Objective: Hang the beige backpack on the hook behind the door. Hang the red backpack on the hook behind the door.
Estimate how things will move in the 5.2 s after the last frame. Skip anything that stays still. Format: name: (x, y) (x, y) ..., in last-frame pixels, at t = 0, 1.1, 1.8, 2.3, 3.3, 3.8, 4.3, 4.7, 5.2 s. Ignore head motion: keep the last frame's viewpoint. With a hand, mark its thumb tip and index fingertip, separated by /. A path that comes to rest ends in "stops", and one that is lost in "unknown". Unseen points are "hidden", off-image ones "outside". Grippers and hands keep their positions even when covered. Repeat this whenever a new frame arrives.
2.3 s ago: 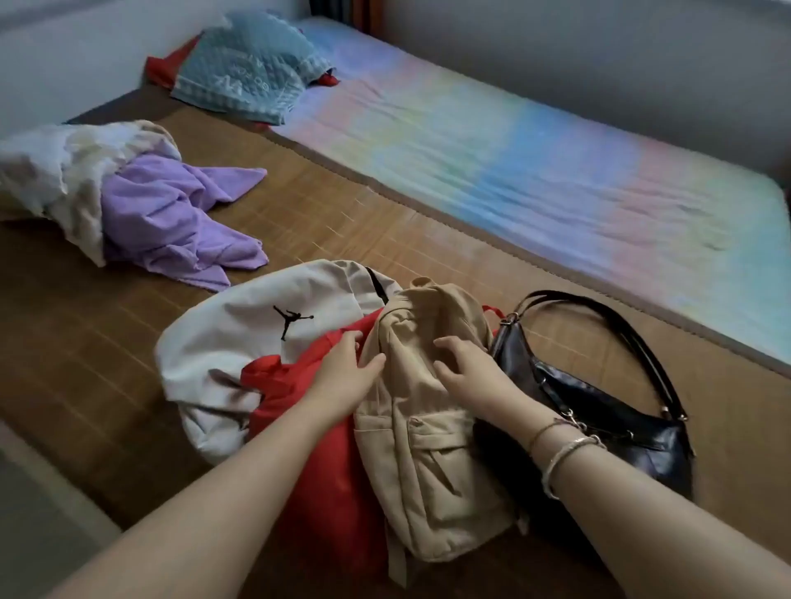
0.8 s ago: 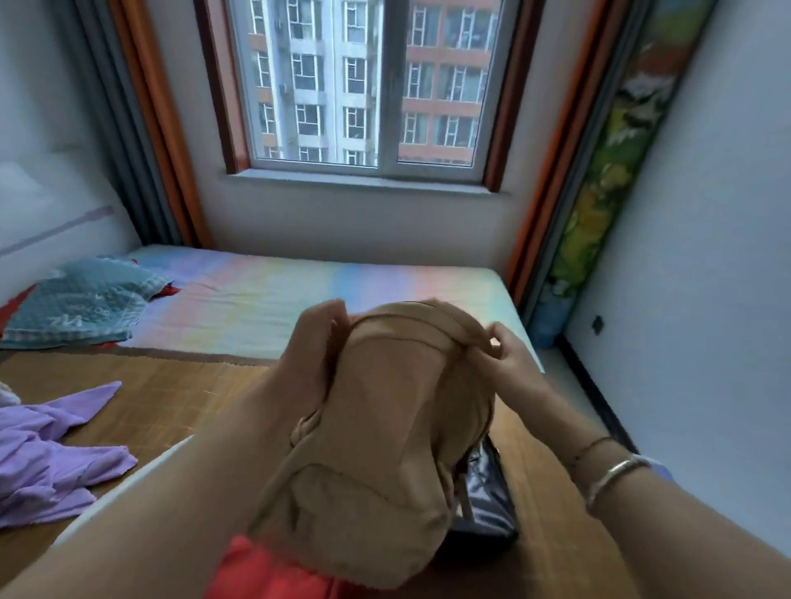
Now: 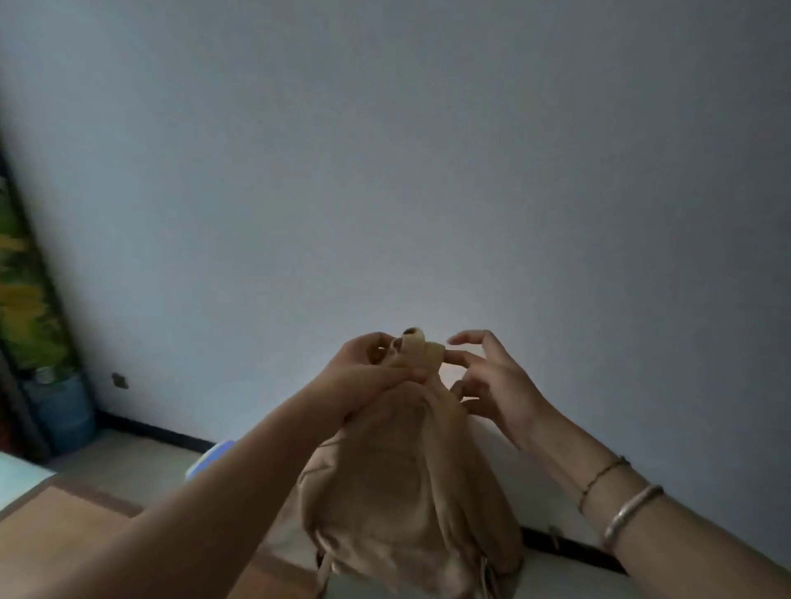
beige backpack: (402, 494) outside outside outside outside outside outside hidden hidden
left hand: (427, 372)/(415, 356) outside outside outside outside outside outside outside unknown
right hand: (459, 379)/(445, 351) outside outside outside outside outside outside outside unknown

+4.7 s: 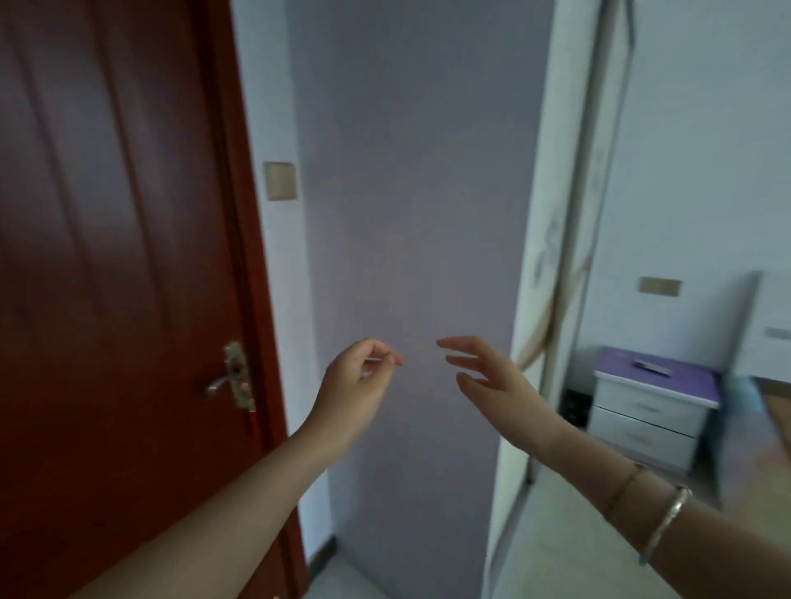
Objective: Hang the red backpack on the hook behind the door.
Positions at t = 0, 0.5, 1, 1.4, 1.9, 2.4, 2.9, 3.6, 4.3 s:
left hand: (391, 356)/(403, 366) (764, 417)/(780, 426) outside outside outside outside outside outside outside
right hand: (460, 374)/(437, 346) outside outside outside outside outside outside outside outside

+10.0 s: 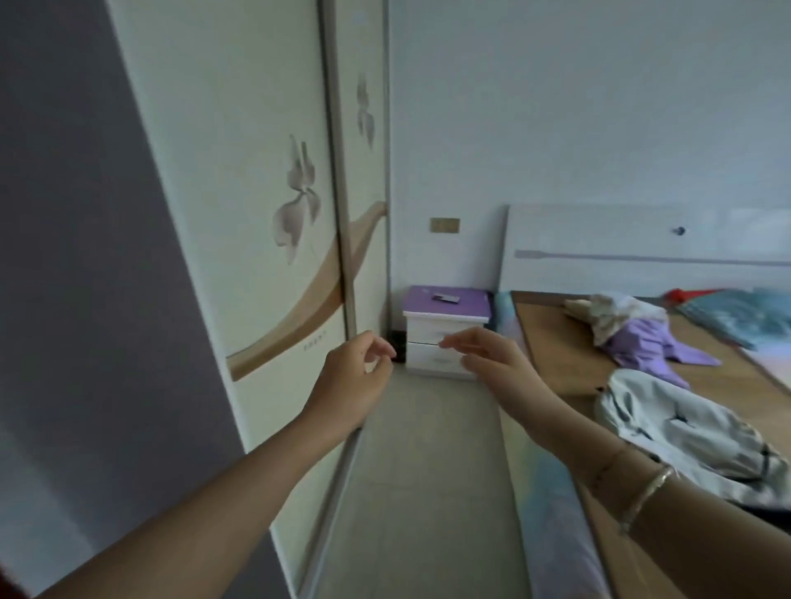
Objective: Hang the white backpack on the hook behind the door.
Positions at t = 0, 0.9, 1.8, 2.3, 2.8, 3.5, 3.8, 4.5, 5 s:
white backpack: (686, 438) (686, 438) (686, 438) (672, 426) (673, 355) (716, 312) (774, 373) hidden hidden
left hand: (386, 358)/(397, 358) (597, 336)/(600, 337) (716, 420)/(721, 426) (717, 417)/(722, 422) (762, 367)/(769, 356) outside outside unknown
right hand: (464, 362)/(440, 345) (681, 378)/(670, 368) outside outside outside outside outside unknown

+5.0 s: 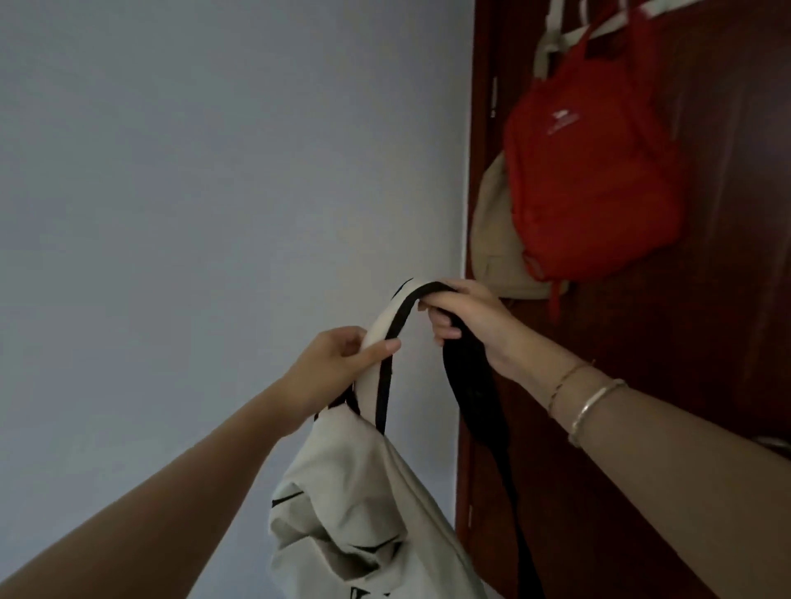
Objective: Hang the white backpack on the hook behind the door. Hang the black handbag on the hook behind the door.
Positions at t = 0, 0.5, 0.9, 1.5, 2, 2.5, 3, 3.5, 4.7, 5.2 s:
white backpack: (365, 519) (530, 314) (602, 208) (678, 87) (690, 130) (696, 192) (699, 219) (699, 219) hidden hidden
left hand: (400, 340)/(387, 359) (563, 179)/(548, 170) (619, 84)/(644, 61) outside (679, 29)/outside (659, 85)/(669, 48) (696, 196)/(718, 161) outside unknown
right hand: (418, 298)/(419, 313) (622, 185)/(627, 177) (661, 103)/(651, 95) outside (712, 26)/outside (718, 82)/(723, 48) (764, 199)/(767, 165) outside unknown

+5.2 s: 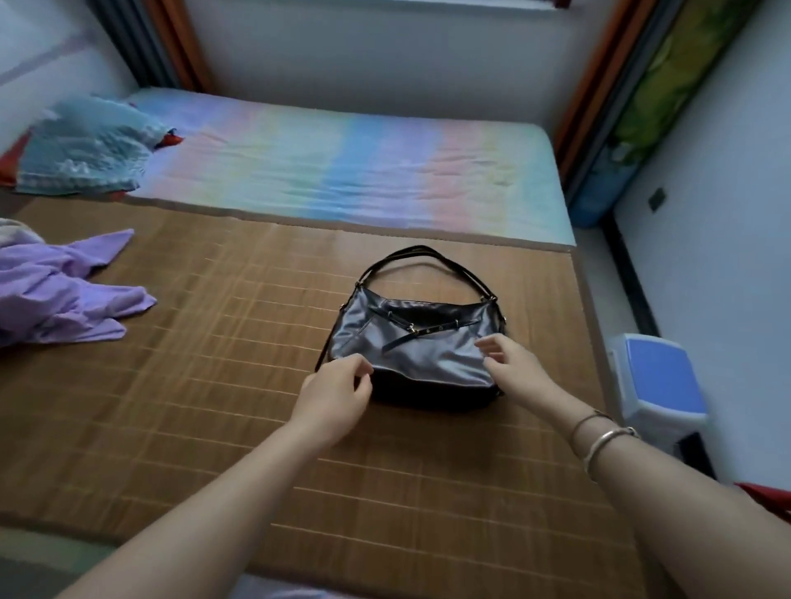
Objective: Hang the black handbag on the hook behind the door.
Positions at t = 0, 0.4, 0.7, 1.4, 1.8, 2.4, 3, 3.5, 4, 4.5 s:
black handbag: (418, 350) (418, 350) (418, 350) (427, 353) (419, 351) (376, 373) hidden hidden hidden hidden
left hand: (368, 372)/(374, 370) (404, 317)/(405, 312) (409, 317)/(408, 299) (412, 319)/(409, 306) (392, 309)/(385, 291) (395, 279)/(394, 270) unknown
right hand: (486, 359)/(471, 347) (475, 309)/(468, 305) (460, 293)/(470, 283) (471, 295)/(477, 287) (439, 299)/(435, 298) (456, 286)/(447, 282) unknown

